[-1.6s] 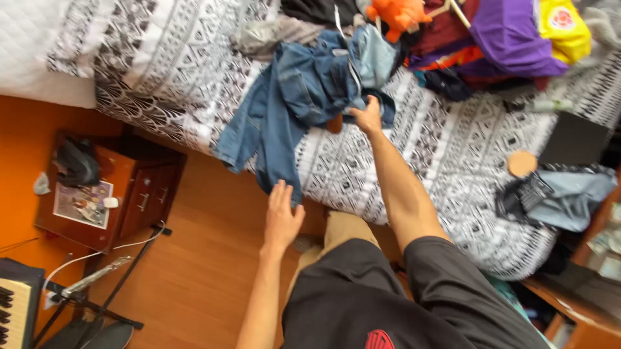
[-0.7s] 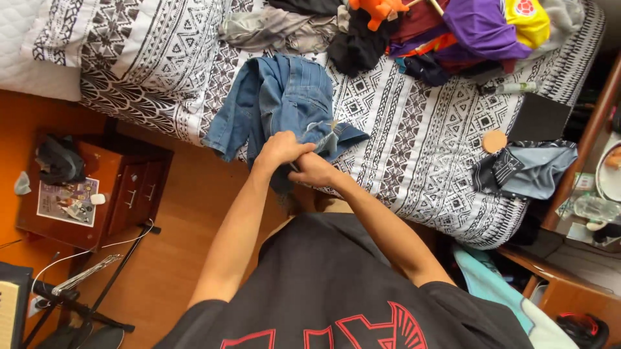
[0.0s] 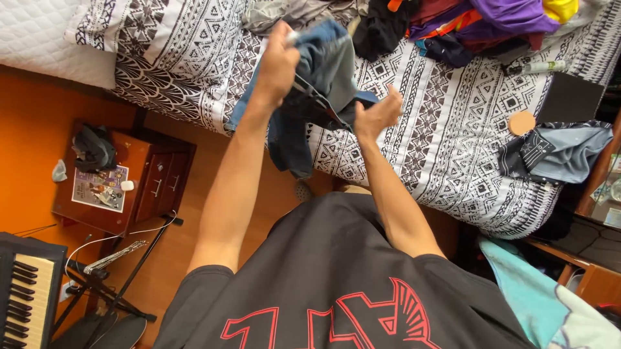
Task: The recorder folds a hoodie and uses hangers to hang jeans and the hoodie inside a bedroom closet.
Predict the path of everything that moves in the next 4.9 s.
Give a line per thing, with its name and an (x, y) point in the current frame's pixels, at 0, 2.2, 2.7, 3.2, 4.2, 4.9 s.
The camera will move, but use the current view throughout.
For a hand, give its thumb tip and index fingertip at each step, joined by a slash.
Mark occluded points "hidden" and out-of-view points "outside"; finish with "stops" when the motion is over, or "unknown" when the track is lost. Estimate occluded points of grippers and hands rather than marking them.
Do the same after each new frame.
blue denim jeans: (306, 87) (252, 121) (230, 185) (185, 225) (261, 182) (250, 175)
right hand: (355, 100)/(393, 86) (267, 41)/(257, 41) (213, 170)/(199, 150) (176, 187)/(173, 176) (212, 170)/(200, 165) (255, 173)/(254, 164)

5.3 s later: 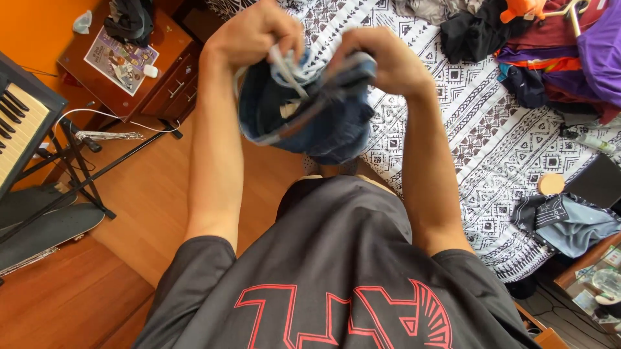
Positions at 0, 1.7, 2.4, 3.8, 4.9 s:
blue denim jeans: (310, 111) (349, 59) (365, 30) (338, 44) (338, 44)
gray tie-dye T-shirt: (427, 8) (427, 8) (427, 8) (413, 6) (390, 45)
right hand: (344, 87)/(342, 63) (428, 13)/(433, 19) (435, 22)/(443, 15) (396, 38)/(397, 28) (416, 6)/(416, 26)

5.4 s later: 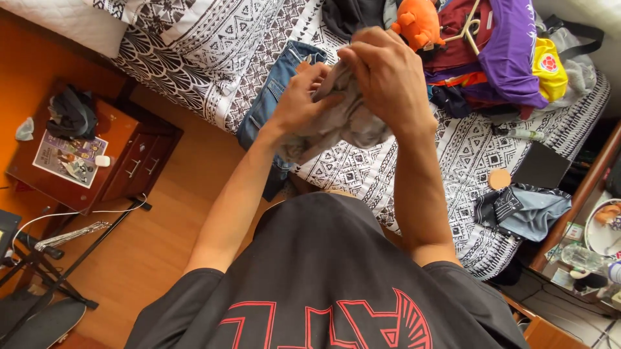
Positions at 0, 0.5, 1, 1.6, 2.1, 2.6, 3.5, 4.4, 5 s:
gray tie-dye T-shirt: (340, 116) (357, 87) (318, 116) (386, 82) (422, 100) (420, 118) (498, 140) (407, 153) (389, 147)
left hand: (341, 98)/(338, 74) (271, 81)/(271, 89) (298, 41)/(276, 40) (237, 53)/(250, 54) unknown
right hand: (343, 52)/(350, 53) (451, 14)/(427, 26) (373, 101)/(377, 90) (560, 62)/(541, 43) (589, 127)/(592, 110) (488, 89)/(464, 88) (530, 139)/(505, 144) (397, 177)/(401, 172) (357, 204)/(358, 206)

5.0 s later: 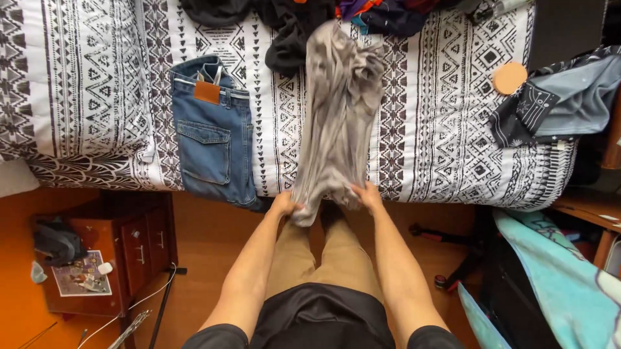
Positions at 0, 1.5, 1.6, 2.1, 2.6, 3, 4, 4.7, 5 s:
gray tie-dye T-shirt: (338, 121) (306, 171) stops
black hoodie with blue print: (286, 24) (269, 49) (265, 46) (284, 77) (298, 89) (295, 92) (353, 86) (347, 95) (345, 96)
orange plush toy: (305, 55) (305, 55) (305, 55) (310, 95) (421, 111) (422, 121) stops
left hand: (301, 208)/(295, 197) (308, 151)/(305, 151) (285, 124)/(281, 128) (303, 123)/(293, 107) (256, 123)/(254, 130) (253, 113)/(256, 115) (268, 1)/(254, 1) (280, 115)/(252, 89) (287, 113)/(282, 113)
right hand: (351, 187)/(356, 187) (308, 129)/(312, 109) (308, 145)/(309, 128) (302, 117)/(330, 80) (398, 120)/(425, 96) (286, 149)/(308, 134) (463, 78)/(476, 71) (313, 130)/(315, 111) (308, 135)/(314, 115)

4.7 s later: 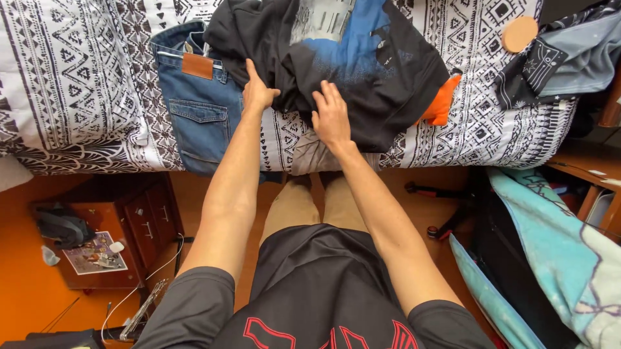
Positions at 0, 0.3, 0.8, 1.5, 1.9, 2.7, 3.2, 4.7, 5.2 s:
black hoodie with blue print: (344, 63) (342, 65) (343, 71) (363, 71) (359, 76) (349, 80) (339, 77) (335, 87) (338, 96)
left hand: (277, 93)/(244, 64) (284, 88)/(278, 88) (275, 24)/(271, 34) (294, 88)/(289, 59) (301, 58)/(305, 56) (265, 13)/(264, 24) (234, 34)/(223, 33) (300, 78)/(289, 51) (280, 46)/(287, 54)
right hand: (315, 111)/(317, 91) (309, 114)/(313, 92) (293, 102)/(282, 83) (326, 43)/(320, 51) (307, 100)/(316, 57) (299, 94)/(312, 68) (307, 96)/(307, 100) (308, 77)/(308, 74) (317, 97)/(324, 100)

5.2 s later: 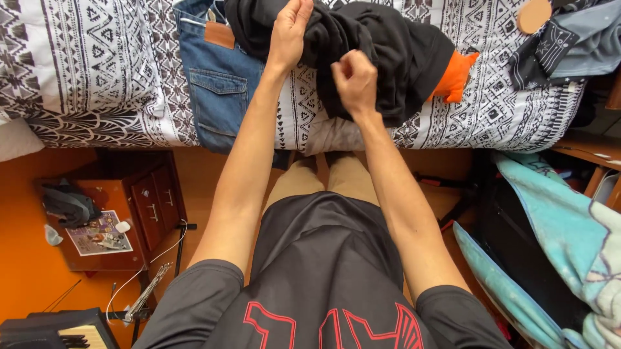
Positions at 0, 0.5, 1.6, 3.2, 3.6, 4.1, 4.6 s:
left hand: (311, 0)/(315, 12) (344, 41)/(331, 35) (333, 47)/(334, 42) (330, 41)/(336, 34) (328, 63)/(336, 59) (346, 59)/(331, 51) (331, 74)/(326, 74)
right hand: (342, 58)/(349, 61) (331, 48)/(327, 39) (343, 59)/(351, 44) (345, 13)/(338, 13) (350, 64)/(351, 46) (342, 40)/(349, 42) (346, 71)/(345, 55)

